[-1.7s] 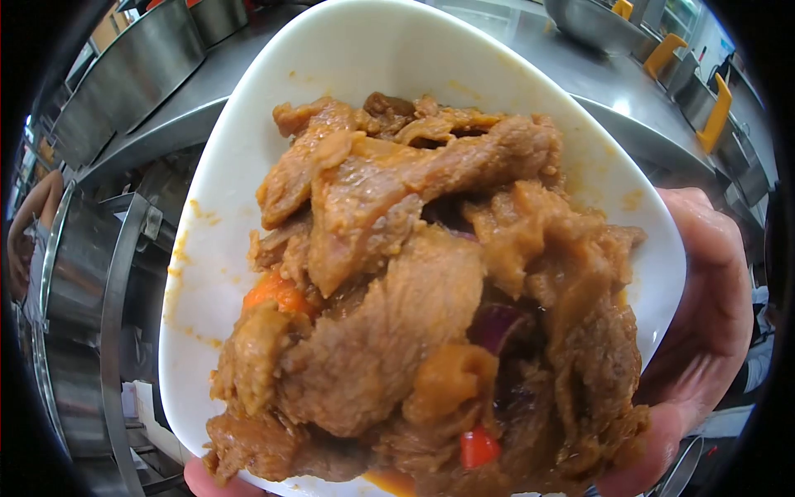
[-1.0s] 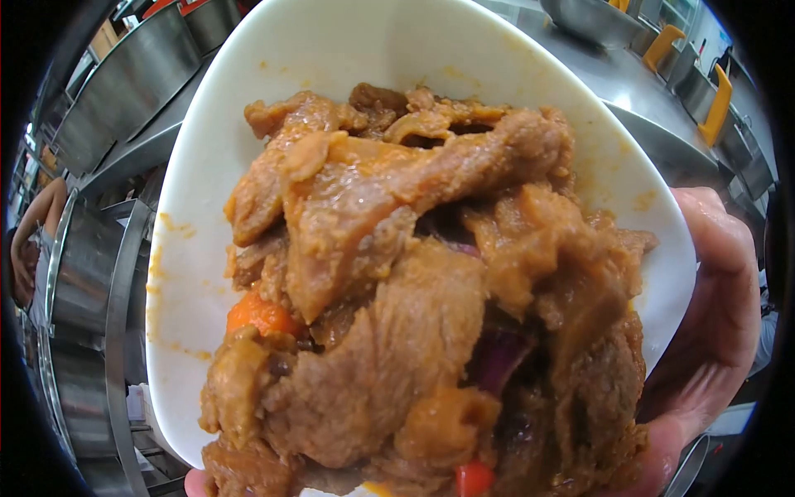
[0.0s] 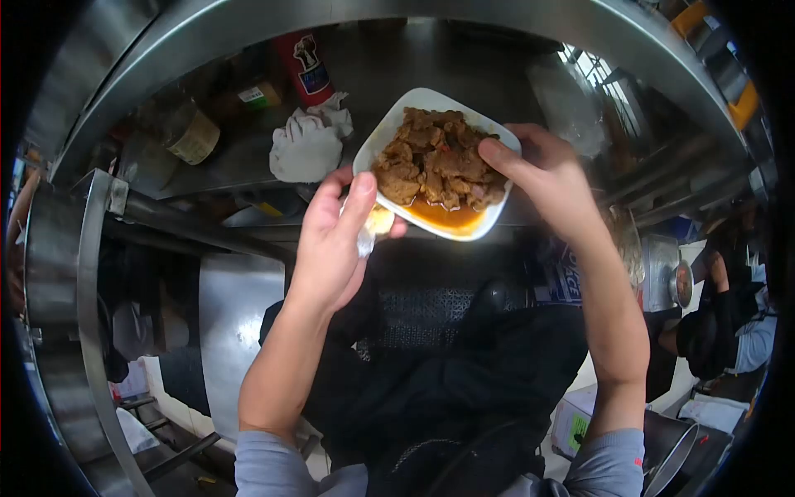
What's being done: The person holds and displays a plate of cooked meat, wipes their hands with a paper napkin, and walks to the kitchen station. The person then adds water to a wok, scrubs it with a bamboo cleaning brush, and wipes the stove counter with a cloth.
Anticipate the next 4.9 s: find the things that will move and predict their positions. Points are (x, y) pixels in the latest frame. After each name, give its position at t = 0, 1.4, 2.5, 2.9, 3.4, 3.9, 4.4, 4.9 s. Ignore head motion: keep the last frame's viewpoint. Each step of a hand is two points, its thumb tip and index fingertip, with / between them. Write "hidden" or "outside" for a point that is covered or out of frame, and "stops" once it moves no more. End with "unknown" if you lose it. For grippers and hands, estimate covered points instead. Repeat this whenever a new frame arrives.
white dish of cooked meat: (436, 163) hidden (420, 78) stops
crumpled sauce-stained napkin: (375, 226) (373, 138) (441, 198) (453, 195) (449, 205) (452, 203) (447, 198) (422, 206)
left hand: (363, 173)/(382, 168) (362, 97)/(367, 105) (453, 201)/(442, 196) (454, 197)/(448, 189) (456, 218)/(450, 194) (444, 207)/(444, 190) (440, 198)/(435, 190) (427, 207)/(423, 195)
right hand: (484, 147)/(498, 140) (495, 89)/(505, 82) (464, 209)/(461, 182) (461, 207)/(465, 190) (463, 204)/(460, 203) (468, 209)/(463, 193) (473, 207)/(466, 187) (492, 177)/(489, 163)

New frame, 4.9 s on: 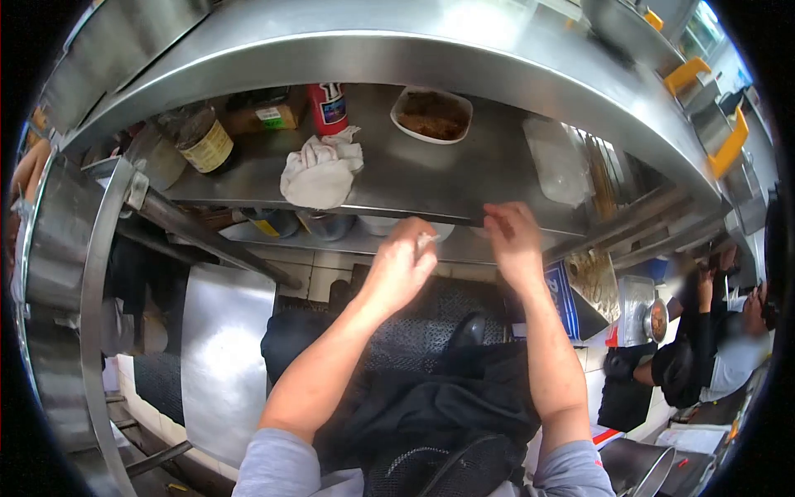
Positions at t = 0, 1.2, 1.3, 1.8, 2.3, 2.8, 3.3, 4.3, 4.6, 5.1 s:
crumpled sauce-stained napkin: (425, 242) (443, 271) (441, 264) (419, 255) (397, 246) (403, 247) (402, 247) (404, 250) (408, 252) (413, 252)
slice of cooked meat: hidden hidden hidden (420, 113) (377, 411) (484, 463) (523, 283) (513, 177) (529, 172) (522, 175)
left hand: (430, 244)/(427, 232) (437, 278)/(437, 270) (435, 274)/(434, 266) (419, 254)/(420, 244) (399, 253)/(399, 243) (407, 254)/(407, 245) (405, 251)/(407, 242) (410, 256)/(409, 244) (413, 258)/(412, 246) (417, 262)/(417, 244)
right hand: (488, 221)/(487, 208) (406, 99)/(419, 71) (418, 96)/(431, 71) (432, 89)/(430, 90) (445, 389)/(422, 331) (507, 473)/(484, 438) (531, 283)/(546, 251) (528, 187)/(521, 173) (545, 181)/(537, 167) (538, 180)/(530, 167)

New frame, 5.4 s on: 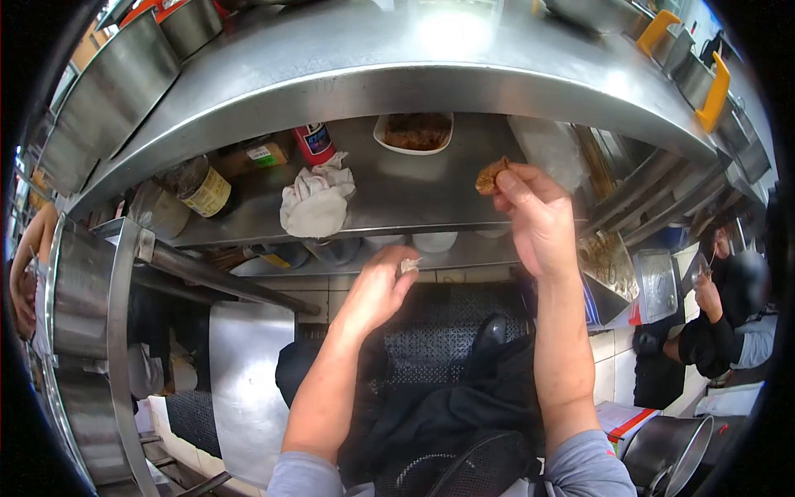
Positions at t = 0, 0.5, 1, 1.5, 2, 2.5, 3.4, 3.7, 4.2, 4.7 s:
slice of cooked meat: (491, 176) (489, 177) (495, 175) (498, 178) (500, 184) (485, 236) (516, 456) (519, 455) (524, 457) hidden
left hand: (414, 272)/(411, 254) (409, 274)/(405, 261) (414, 274)/(408, 264) (416, 267)/(411, 260) (411, 259)/(411, 252) (409, 257)/(404, 248) (417, 262)/(405, 251) stops
right hand: (507, 179)/(498, 167) (504, 180)/(494, 168) (511, 179)/(500, 167) (517, 182)/(502, 168) (520, 184)/(504, 174) (503, 238)/(502, 212) (530, 449)/(531, 420) (531, 447)/(530, 422) (536, 448)/(537, 423) (558, 454)/(518, 413)

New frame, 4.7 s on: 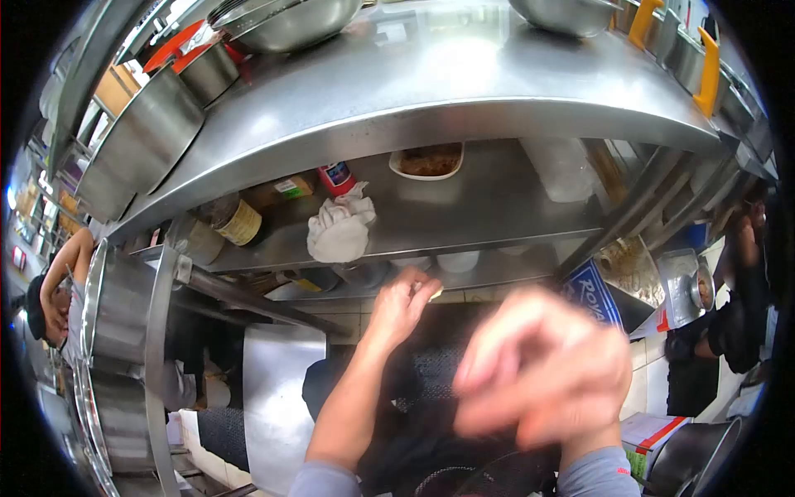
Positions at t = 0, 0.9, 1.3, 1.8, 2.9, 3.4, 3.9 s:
crumpled sauce-stained napkin: (434, 292) (424, 267) (431, 277) (417, 270) (424, 260) (391, 266) (380, 262)
left hand: (435, 285)/(425, 283) (417, 265)/(421, 266) (427, 271)/(433, 268) (409, 265)/(408, 265) (425, 266)/(420, 262) (397, 259)/(392, 259) (389, 256)/(383, 255)
right hand: (509, 449)/(475, 406) (431, 262)/(429, 257) (430, 272)/(436, 263) (423, 270)/(424, 264) (437, 284)/(429, 268) (579, 141)/(569, 131) (566, 147)/(573, 138)

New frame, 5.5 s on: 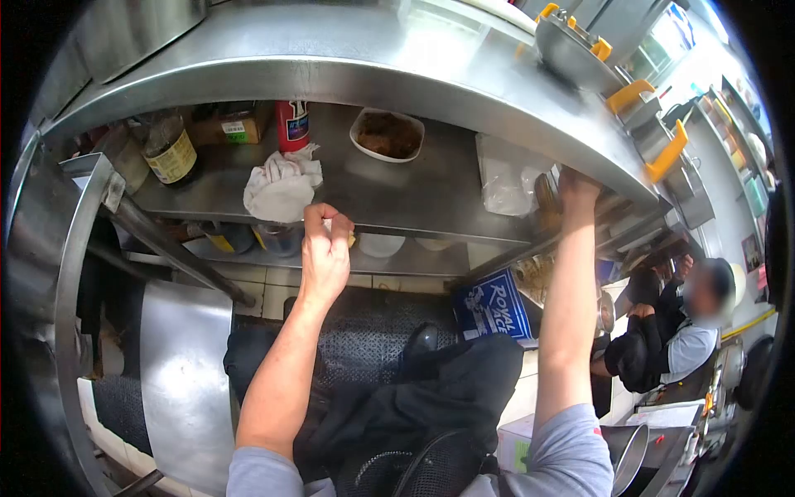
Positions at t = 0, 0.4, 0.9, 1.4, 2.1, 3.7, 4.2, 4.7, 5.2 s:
crumpled sauce-stained napkin: (339, 232) (340, 231) (340, 241) (320, 273) (330, 312) hidden hidden hidden hidden
white paper napkin: hidden hidden (447, 280) (412, 301) (417, 329) outside (555, 409) (565, 372) (516, 318)
left hand: (341, 215)/(336, 216) (354, 222)/(350, 220) (358, 236)/(366, 216) (368, 280)/(354, 220) (359, 314)/(350, 298) unknown
right hand: (588, 141)/(583, 132) (601, 149)/(592, 138) (494, 210)/(479, 210) (490, 270)/(479, 218) (475, 329)/(477, 316) outside (524, 445)/(561, 422) (570, 372)/(568, 365) (522, 325)/(529, 307)

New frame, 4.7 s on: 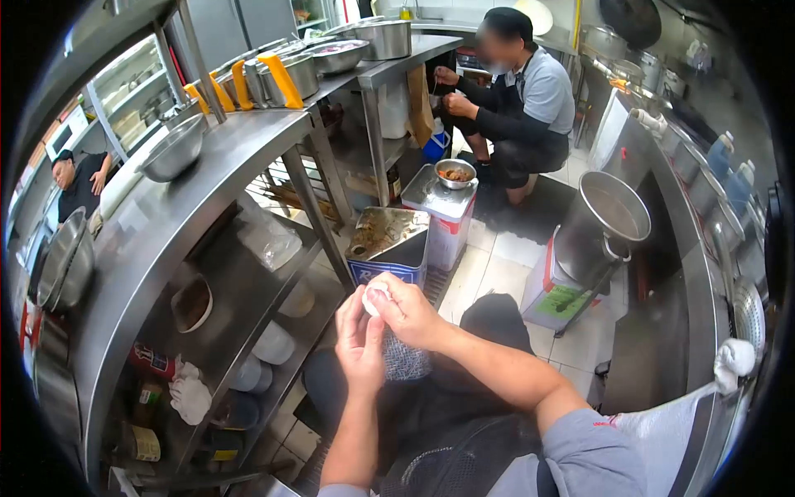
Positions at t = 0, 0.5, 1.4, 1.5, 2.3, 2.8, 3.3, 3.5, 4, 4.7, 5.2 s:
white paper napkin: (374, 299) (357, 291) (353, 190) (339, 111) hidden hidden hidden outside outside outside hidden
left hand: (374, 317)/(357, 289) (353, 293)/(349, 289) (348, 196)/(340, 199) (327, 112)/(318, 112) unknown
right hand: (371, 297)/(369, 293) (363, 291)/(354, 275) (353, 185)/(351, 188) (344, 115)/(336, 116) unknown

